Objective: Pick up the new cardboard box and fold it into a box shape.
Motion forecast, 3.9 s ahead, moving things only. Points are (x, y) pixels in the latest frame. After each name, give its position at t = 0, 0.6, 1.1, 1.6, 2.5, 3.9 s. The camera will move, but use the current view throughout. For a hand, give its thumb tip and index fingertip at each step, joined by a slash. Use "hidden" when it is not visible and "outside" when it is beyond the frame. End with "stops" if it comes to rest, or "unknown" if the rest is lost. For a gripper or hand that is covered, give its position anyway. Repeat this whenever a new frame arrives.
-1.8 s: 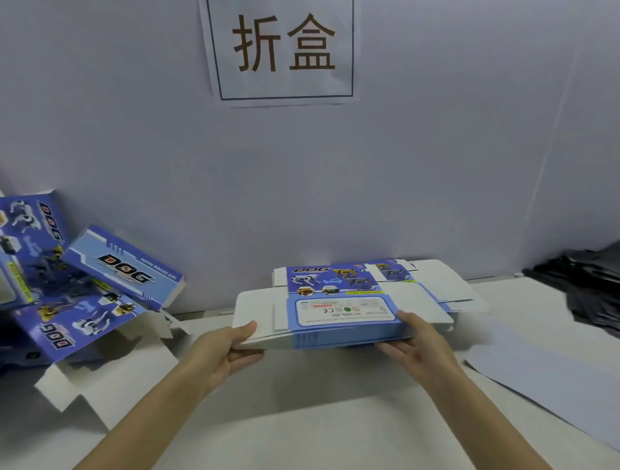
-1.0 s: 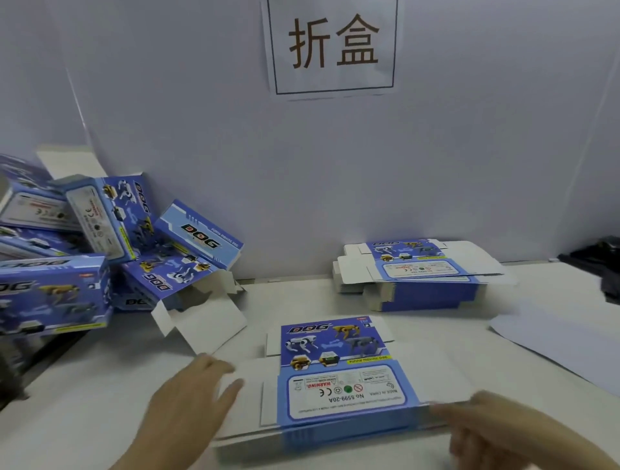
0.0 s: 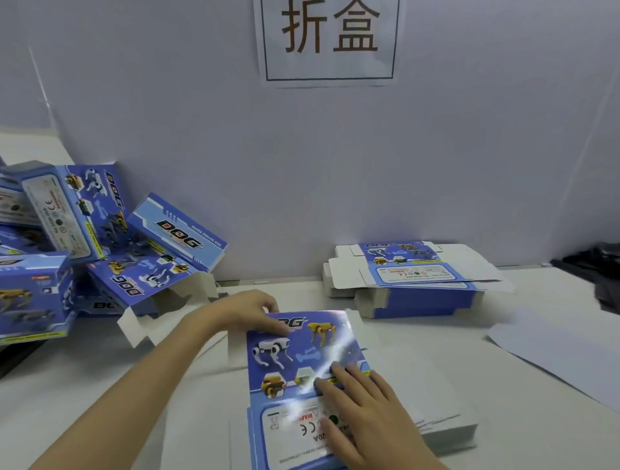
blue DOG toy cardboard box: (308, 388) (325, 225) (329, 235) (325, 255) (330, 246) (342, 260)
left hand: (291, 326)/(277, 320) (268, 230)/(266, 213) (287, 243)/(263, 208) (293, 252)/(285, 221) (283, 260)/(282, 256) (317, 301)/(291, 235)
right hand: (326, 400)/(318, 416) (380, 228)/(395, 201) (361, 240)/(367, 223) (315, 269)/(311, 278) (373, 243)/(365, 252) (399, 213)/(369, 213)

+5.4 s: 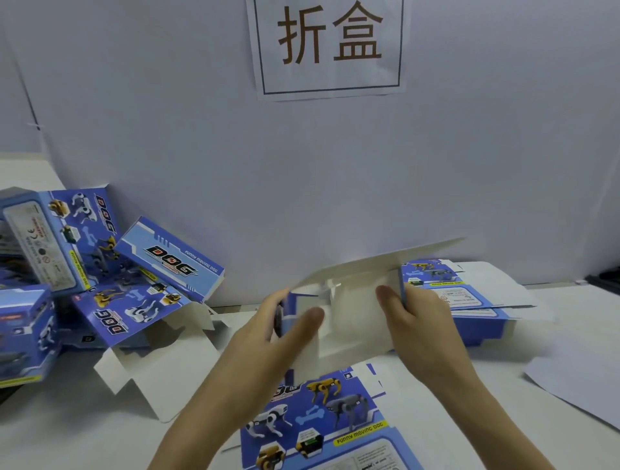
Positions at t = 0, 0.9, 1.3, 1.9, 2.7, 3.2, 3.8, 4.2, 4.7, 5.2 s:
blue DOG toy cardboard box: (341, 315) (331, 277) (310, 297) (318, 297) (300, 314) (302, 314) (282, 312) (281, 308) (272, 310) (289, 312)
left hand: (322, 299)/(316, 301) (364, 389)/(270, 238) (332, 355)/(269, 236) (340, 375)/(281, 229) (351, 383)/(309, 250) (348, 393)/(308, 252) (343, 363)/(296, 246) (341, 363)/(294, 238) (340, 369)/(299, 242) (337, 379)/(305, 245)
right hand: (382, 282)/(402, 320) (384, 284)/(379, 294) (429, 242)/(414, 251) (385, 279)/(367, 283) (449, 237)/(430, 240) (424, 254)/(409, 256) (351, 292)/(338, 235) (335, 322)/(337, 238) (352, 298)/(333, 236) (329, 327)/(320, 241)

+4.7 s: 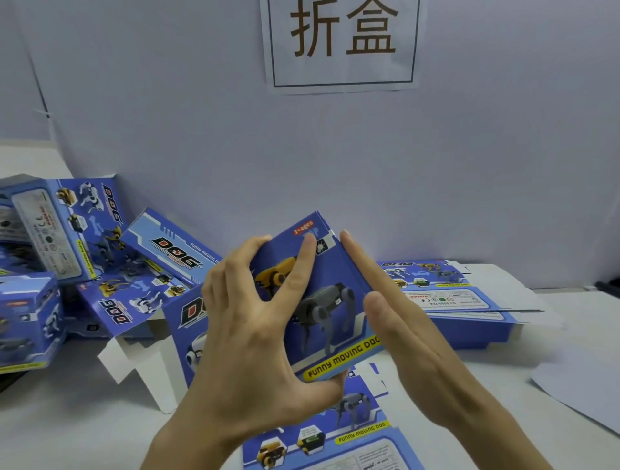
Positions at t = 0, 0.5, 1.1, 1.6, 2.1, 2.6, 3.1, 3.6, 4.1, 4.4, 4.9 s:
blue DOG toy cardboard box: (279, 305) (293, 309) (356, 245) (335, 343) (345, 355) (344, 350) (326, 345) (334, 380) (326, 381) (327, 379) (332, 380)
left hand: (346, 368)/(308, 237) (343, 378)/(314, 241) (358, 325)/(263, 227) (327, 370)/(295, 289) (274, 309)/(300, 270) (276, 337)/(276, 291) (331, 348)/(280, 288) (313, 388)/(316, 308) (313, 393)/(317, 303) (308, 388)/(314, 304) (319, 382)/(312, 294)
right hand: (363, 296)/(345, 232) (338, 325)/(331, 237) (371, 283)/(440, 211) (398, 271)/(406, 226) (405, 279)/(380, 261) (408, 308)/(379, 290) (399, 307)/(377, 285) (417, 267)/(408, 256) (396, 284)/(374, 283) (417, 276)/(433, 231) (462, 248)/(428, 249)

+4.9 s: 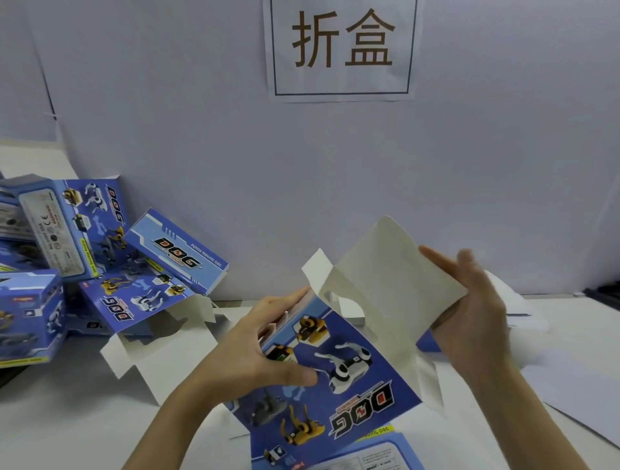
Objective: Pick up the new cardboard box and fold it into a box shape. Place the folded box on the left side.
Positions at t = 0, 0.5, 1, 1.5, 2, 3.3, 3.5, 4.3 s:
blue DOG toy cardboard box: (325, 373) (330, 377) (328, 377) (271, 280) outside (32, 127) stops
blue DOG toy cardboard box: (333, 447) (333, 447) (333, 447) (333, 447) (333, 447) (324, 415) (327, 331) (351, 293)
left hand: (313, 376)/(307, 293) (318, 383)/(318, 298) (289, 398)/(300, 311) (237, 308)/(244, 317) (269, 237)/(275, 225) (306, 396)/(290, 357) (288, 278)/(266, 272) (325, 297)/(328, 274)
right hand: (448, 252)/(417, 252) (427, 276)/(401, 276) (424, 260)/(417, 269) (369, 322)/(359, 322) (323, 358)/(315, 357) (348, 344)/(344, 320) (387, 287)/(411, 249) (340, 303)/(325, 272)

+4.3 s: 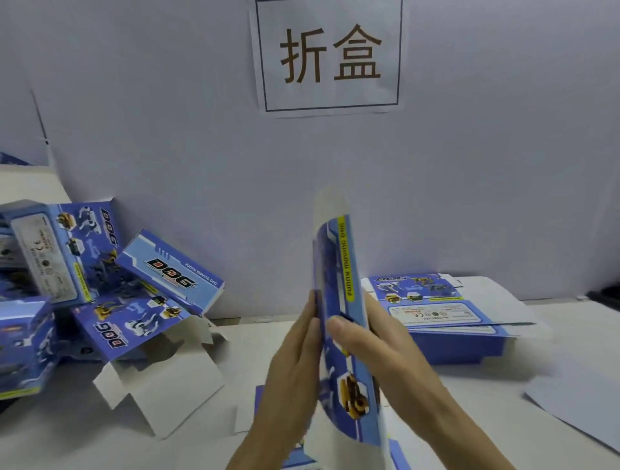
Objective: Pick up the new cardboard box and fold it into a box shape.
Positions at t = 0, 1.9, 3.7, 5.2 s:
blue DOG toy cardboard box: (341, 325) (348, 326) (304, 328) (307, 333)
left hand: (321, 318)/(324, 293) (321, 392)/(297, 282) (273, 305)/(265, 334) (343, 381)/(282, 247)
right hand: (333, 329)/(319, 294) (429, 288)/(367, 277) (360, 308)/(359, 331) (354, 359)/(326, 356)

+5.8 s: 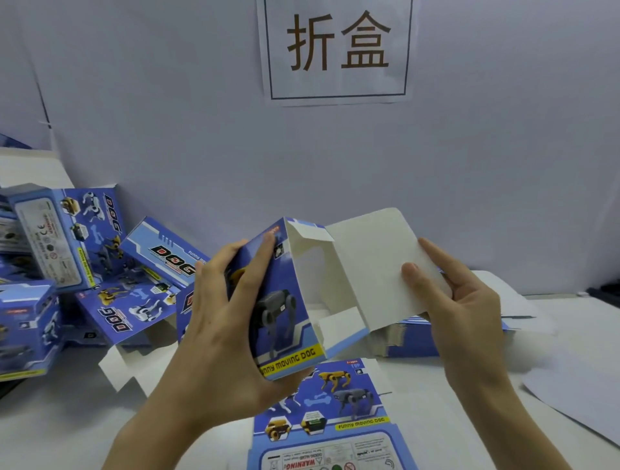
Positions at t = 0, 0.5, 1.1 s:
blue DOG toy cardboard box: (281, 300) (272, 316) (270, 326)
left hand: (318, 375)/(276, 235) (341, 370)/(296, 254) (332, 371)/(313, 261)
right hand: (409, 263)/(422, 237) (421, 257)/(405, 249) (380, 271)/(364, 264)

